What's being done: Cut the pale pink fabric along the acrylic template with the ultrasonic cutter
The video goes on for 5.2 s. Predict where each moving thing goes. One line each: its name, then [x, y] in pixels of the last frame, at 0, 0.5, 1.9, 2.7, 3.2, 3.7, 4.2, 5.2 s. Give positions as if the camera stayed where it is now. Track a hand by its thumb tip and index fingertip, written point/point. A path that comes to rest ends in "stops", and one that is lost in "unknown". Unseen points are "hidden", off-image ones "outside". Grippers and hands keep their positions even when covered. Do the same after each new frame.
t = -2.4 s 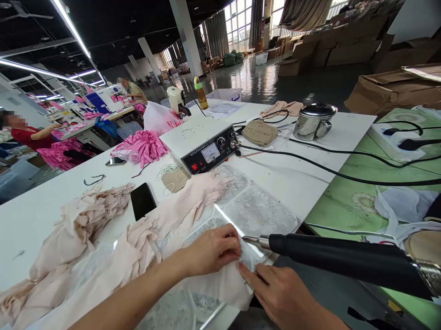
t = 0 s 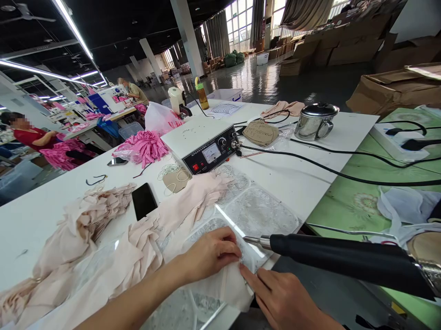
black ultrasonic cutter handpiece: [347, 258] [347, 258] [339, 257] [316, 264] [310, 264] [314, 264] [331, 270] [352, 286]
pale pink fabric piece: [225, 280] [226, 279] [226, 281] [227, 285] [226, 285] [226, 284] [226, 286] [227, 290]
left hand: [242, 257]/[242, 262] [244, 254]/[242, 261] [239, 258]/[239, 261] [240, 260]/[241, 262] [240, 260]/[241, 263] [240, 259]/[240, 262] [239, 259]/[240, 261] [234, 283]/[239, 279]
right hand: [257, 286]/[240, 266] [258, 285]/[239, 265] [308, 248]/[305, 224] [308, 260]/[297, 245] [297, 258]/[289, 246] [296, 256]/[293, 251] [317, 263]/[307, 254] [329, 277]/[314, 262]

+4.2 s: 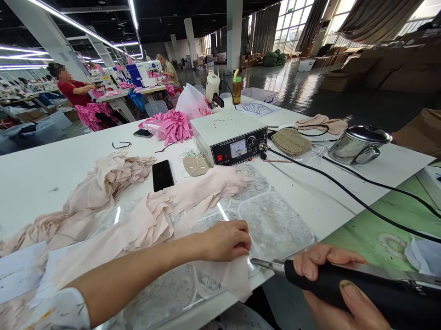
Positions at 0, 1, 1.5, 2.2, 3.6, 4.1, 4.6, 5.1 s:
black ultrasonic cutter handpiece: [358, 290] [380, 311] [373, 306] [363, 282] [370, 283] [368, 282] [373, 286] [376, 290]
pale pink fabric piece: [229, 271] [232, 275] [232, 274] [232, 257] [237, 261] stops
left hand: [246, 252]/[246, 254] [240, 271]/[244, 269] [241, 267]/[245, 263] [236, 244]/[240, 243] [252, 247]/[247, 254] [254, 246]/[248, 252] [253, 248]/[247, 251] [250, 252]/[254, 253]
right hand: [351, 278]/[338, 267] [360, 295]/[344, 276] [346, 284]/[334, 272] [340, 263]/[331, 249] [346, 265]/[333, 253] [343, 265]/[331, 253] [346, 267]/[333, 255] [348, 271]/[335, 258]

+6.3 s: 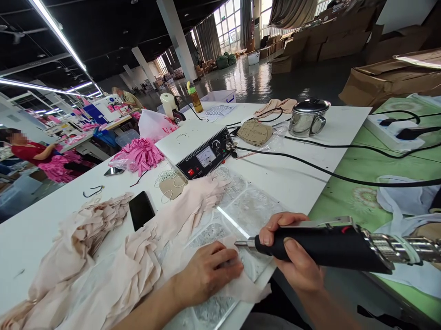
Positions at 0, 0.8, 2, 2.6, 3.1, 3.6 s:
black ultrasonic cutter handpiece: [318, 247] [318, 244] [341, 265] [337, 268] [337, 270] [358, 279]
right hand: [289, 236]/[286, 227] [288, 233]/[285, 225] [314, 254]/[304, 245] [310, 257]/[301, 249] [305, 260]/[301, 254] [338, 267]/[323, 256]

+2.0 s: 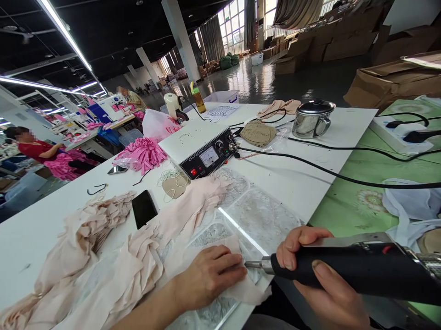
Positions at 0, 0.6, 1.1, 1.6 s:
black ultrasonic cutter handpiece: [346, 268] [342, 270] [342, 272] [363, 282]
right hand: [318, 256]/[307, 247] [314, 259]/[305, 251] [309, 262]/[304, 255] [342, 269]/[327, 258]

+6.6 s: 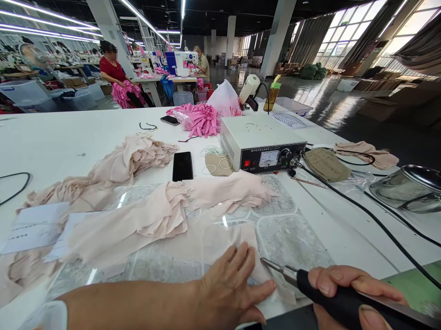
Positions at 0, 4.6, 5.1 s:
black ultrasonic cutter handpiece: [365, 309] hidden outside

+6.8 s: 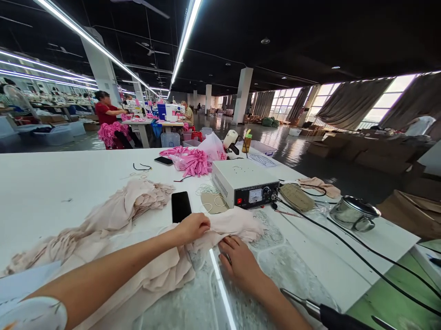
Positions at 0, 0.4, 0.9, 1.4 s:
pale pink fabric piece: [224, 225] [221, 227] [219, 292] [215, 329]
left hand: [213, 231]/[213, 224] [218, 217]/[218, 218] [195, 324]/outside outside
right hand: [221, 254]/[220, 245] [239, 223]/[242, 214] [248, 300]/[236, 291] outside

